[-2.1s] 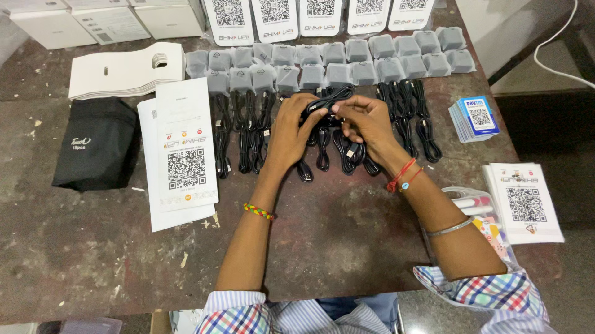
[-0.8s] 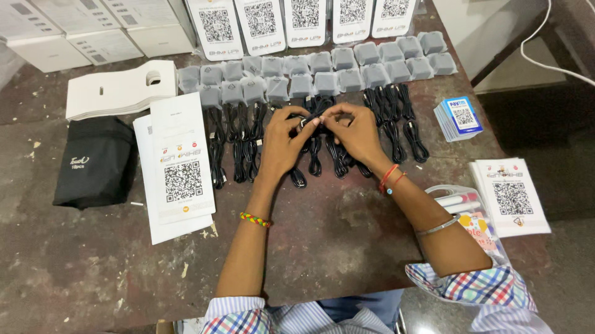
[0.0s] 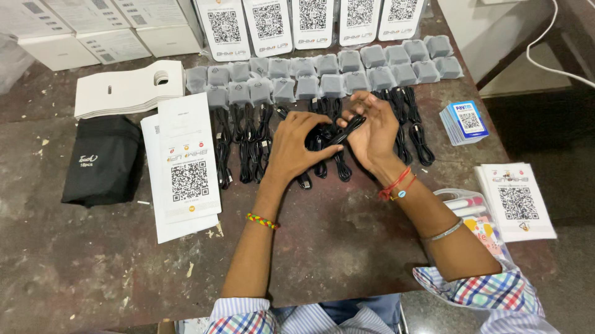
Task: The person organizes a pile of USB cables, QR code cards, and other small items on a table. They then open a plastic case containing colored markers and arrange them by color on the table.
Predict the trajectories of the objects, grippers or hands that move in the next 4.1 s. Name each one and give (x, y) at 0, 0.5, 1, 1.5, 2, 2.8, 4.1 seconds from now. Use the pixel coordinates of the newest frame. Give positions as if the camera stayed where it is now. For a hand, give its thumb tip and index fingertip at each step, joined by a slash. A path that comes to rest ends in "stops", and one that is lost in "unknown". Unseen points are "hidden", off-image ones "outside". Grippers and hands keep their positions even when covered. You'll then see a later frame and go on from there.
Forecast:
clear plastic marker case: (474, 229) (474, 229) (474, 229) (474, 229) (474, 229) (474, 229) (257, 103)
stack of blue Paytm cards: (466, 122) (466, 122) (466, 122) (459, 112) (433, 114) (327, 124) (327, 124)
stack of white QR cards: (516, 202) (516, 202) (516, 202) (516, 202) (516, 202) (522, 204) (325, 122)
coiled black USB cable: (342, 132) (308, 116) (303, 127) (302, 126) (309, 130) hidden hidden
bunch of black USB cables: (400, 105) (384, 110) (370, 110) (388, 112) stops
bunch of wrapped grey chargers: (324, 75) (324, 75) (324, 75) (324, 75) (324, 75) (324, 75) (341, 69)
left hand: (338, 148)/(324, 123) (307, 120)/(293, 112) (308, 113)/(291, 123) (310, 119)/(293, 122) (326, 128)/(310, 106) (300, 115)/(283, 81) (264, 110)/(228, 75)
right hand: (375, 100)/(357, 102) (361, 113)/(384, 85) (376, 105)/(386, 81) (439, 128)/(452, 101) (427, 104)/(430, 93) (501, 175)/(563, 137) (429, 62)/(461, 38)

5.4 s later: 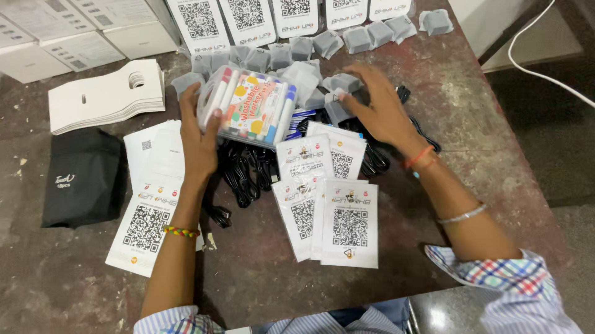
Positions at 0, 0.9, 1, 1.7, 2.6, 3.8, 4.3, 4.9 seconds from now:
clear plastic marker case: (249, 107) (256, 92) (256, 92) (256, 92) (256, 92) (256, 92) (256, 92) (252, 108)
stack of white QR cards: (321, 190) (326, 169) (331, 171) (319, 141) (314, 139) (326, 124) (340, 124) (340, 124)
black fabric pouch: (82, 178) (82, 178) (82, 178) (82, 178) (82, 178) (100, 202) (88, 197) (88, 197)
stack of white cardboard inserts: (107, 96) (107, 96) (107, 96) (107, 96) (107, 96) (111, 65) (137, 107) (153, 59)
long white QR leaflets: (152, 204) (142, 224) (142, 224) (131, 222) (137, 178) (165, 188) stops
bunch of wrapped grey chargers: (307, 74) (304, 65) (304, 65) (304, 65) (304, 65) (304, 65) (304, 65) (299, 54)
left hand: (220, 110)/(199, 84) (236, 142)/(199, 110) (232, 136)/(197, 112) (206, 191)/(161, 160) (162, 145)/(120, 115) (117, 80)/(55, 39) (229, 63)/(210, 28) (279, 71)/(258, 66)
right hand: (344, 102)/(348, 73) (331, 157)/(351, 123) (334, 153)/(350, 124) (351, 135)/(355, 114) (347, 133)/(350, 114) (366, 117)/(369, 102) (405, 49)/(419, 19) (330, 65)/(320, 54)

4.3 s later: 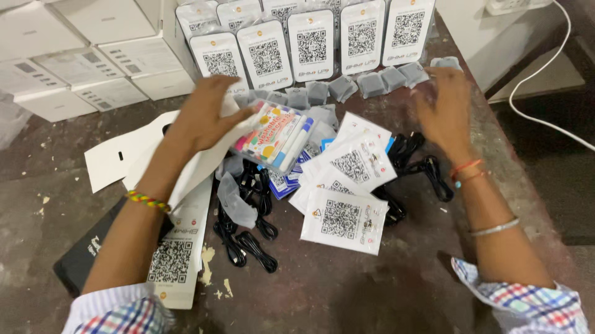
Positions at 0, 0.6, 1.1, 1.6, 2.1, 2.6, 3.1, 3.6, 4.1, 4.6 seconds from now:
clear plastic marker case: (272, 135) (272, 151) (262, 156) (262, 156) (262, 156) (273, 155) (216, 190) stops
stack of blue Paytm cards: (290, 176) (290, 176) (290, 176) (290, 176) (290, 176) (290, 176) (314, 154) (303, 165) (289, 167) (298, 176)
stack of white QR cards: (349, 169) (349, 169) (349, 169) (349, 169) (349, 169) (370, 170) (366, 185) (383, 165) (394, 120) (347, 125)
stack of white cardboard inserts: (167, 153) (162, 142) stops
white QR code stand: (220, 65) (220, 65) (232, 57) (225, 56) (221, 38) (226, 82) stops
white QR code stand: (266, 58) (266, 58) (266, 58) (275, 58) (277, 35) (269, 72) stops
white QR code stand: (362, 38) (362, 38) (362, 38) (357, 37) (335, 26) (370, 75) stops
white QR code stand: (407, 30) (407, 30) (414, 11) outside (451, 18) (451, 18) (451, 18) (451, 18) hidden hidden
left hand: (253, 112)/(235, 81) (296, 115)/(277, 110) outside (281, 26)/outside (285, 66)/(272, 18) (310, 189)/(320, 140) (323, 193)/(333, 156) (306, 184)/(302, 163) (304, 181)/(271, 160) (312, 184)/(292, 162)
right hand: (416, 94)/(427, 69) (344, 108)/(335, 99) outside outside (331, 35)/outside (357, 205)/(352, 134) (368, 191)/(380, 158) (395, 161)/(398, 145) (410, 153)/(409, 129) (375, 174)/(384, 148)

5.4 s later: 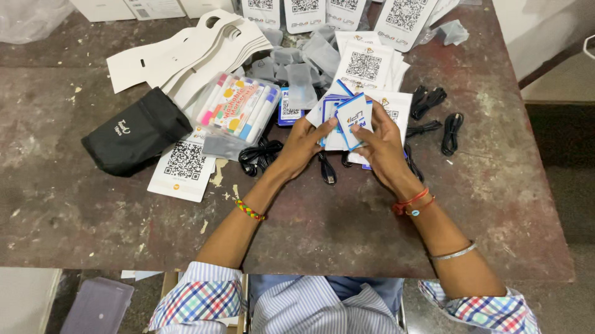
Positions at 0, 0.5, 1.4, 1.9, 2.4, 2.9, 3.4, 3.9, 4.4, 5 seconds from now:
stack of blue Paytm cards: (342, 119) (339, 116) (348, 108) (348, 109) (345, 113) (339, 109) (341, 110) (336, 117) (334, 107) (348, 120)
single white QR card: (389, 119) (389, 119) (389, 119) (389, 119) (389, 119) (384, 123) (383, 123) (387, 114) (384, 111) (368, 97)
left hand: (335, 125)/(342, 113) (337, 130)/(319, 102) (335, 126)/(332, 102) (339, 126)/(332, 108) (352, 151)/(353, 112) (333, 131)/(332, 115) (333, 133)/(337, 118) (334, 134)/(340, 124) (356, 150)/(345, 134) (342, 129)/(331, 127)
right hand: (355, 127)/(357, 101) (360, 121)/(368, 110) (354, 125)/(372, 84) (360, 121)/(373, 89) (364, 124)/(362, 97) (398, 108)/(400, 91) (384, 108)/(404, 85) (399, 98)/(409, 80) (399, 97)/(405, 81) (435, 110)/(456, 94)

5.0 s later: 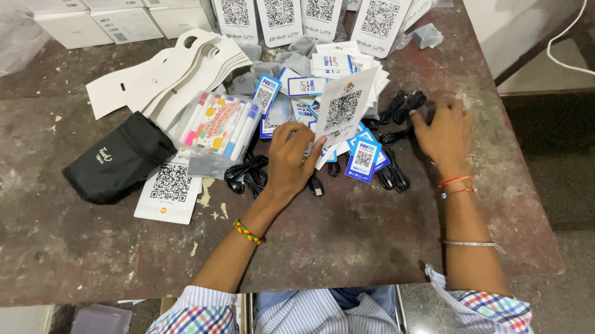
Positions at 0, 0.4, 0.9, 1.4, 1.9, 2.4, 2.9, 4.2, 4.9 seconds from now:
clear plastic marker case: (220, 126) (220, 126) (220, 126) (220, 126) (220, 126) (220, 126) (209, 126) (348, 114) (361, 118)
single white QR card: (343, 109) (344, 113) (359, 124) (450, 74) (440, 106) (444, 100) (447, 103) stops
coiled black USB cable: (430, 130) (396, 146) (393, 147) (391, 148) (391, 148) (391, 148) (391, 148) hidden hidden
bunch of black USB cables: (404, 106) (385, 106) (392, 105) (392, 105) (392, 105) (392, 105) (392, 105) hidden hidden
left hand: (323, 140)/(312, 139) (324, 143)/(313, 142) (331, 150)/(321, 148) (330, 154)/(324, 151) (330, 154)/(325, 152) (333, 155)/(327, 153) (331, 164)/(330, 139) (330, 161)/(325, 124) (327, 154)/(325, 136)
right hand: (413, 114)/(431, 98) (399, 115)/(399, 100) (362, 137)/(360, 125) (466, 91)/(489, 61) (446, 141)/(450, 114) (427, 131)/(436, 111) (238, 157)/(230, 99) (324, 161)/(375, 86) (389, 130)/(339, 113)

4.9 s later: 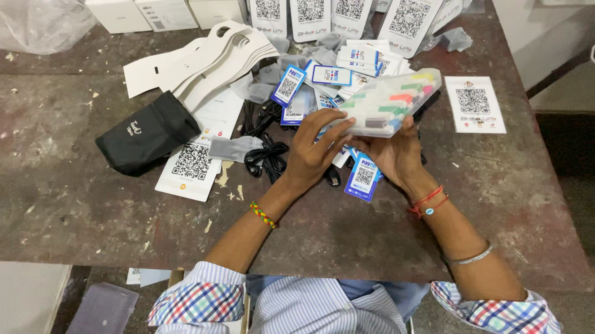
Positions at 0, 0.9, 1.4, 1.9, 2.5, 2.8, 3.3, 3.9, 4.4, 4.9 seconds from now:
clear plastic marker case: (386, 105) (380, 105) (371, 109) (380, 99) (370, 97) (369, 101) (379, 98) (407, 128) (384, 129) (368, 127)
left hand: (349, 138)/(350, 117) (358, 155)/(352, 131) (345, 155)/(341, 120) (335, 125)/(328, 102) (328, 122)/(323, 110) (326, 122)/(315, 120) (325, 118)/(317, 98) (364, 153)/(361, 127) (342, 125)/(341, 129) (335, 125)/(336, 132)
right hand: (414, 116)/(364, 101) (410, 124)/(368, 103) (354, 167)/(396, 91) (364, 142)/(397, 82) (361, 142)/(388, 84) (363, 142)/(384, 84) (372, 134)/(373, 106) (445, 123)/(442, 89) (404, 115)/(430, 81) (355, 168)/(385, 88)

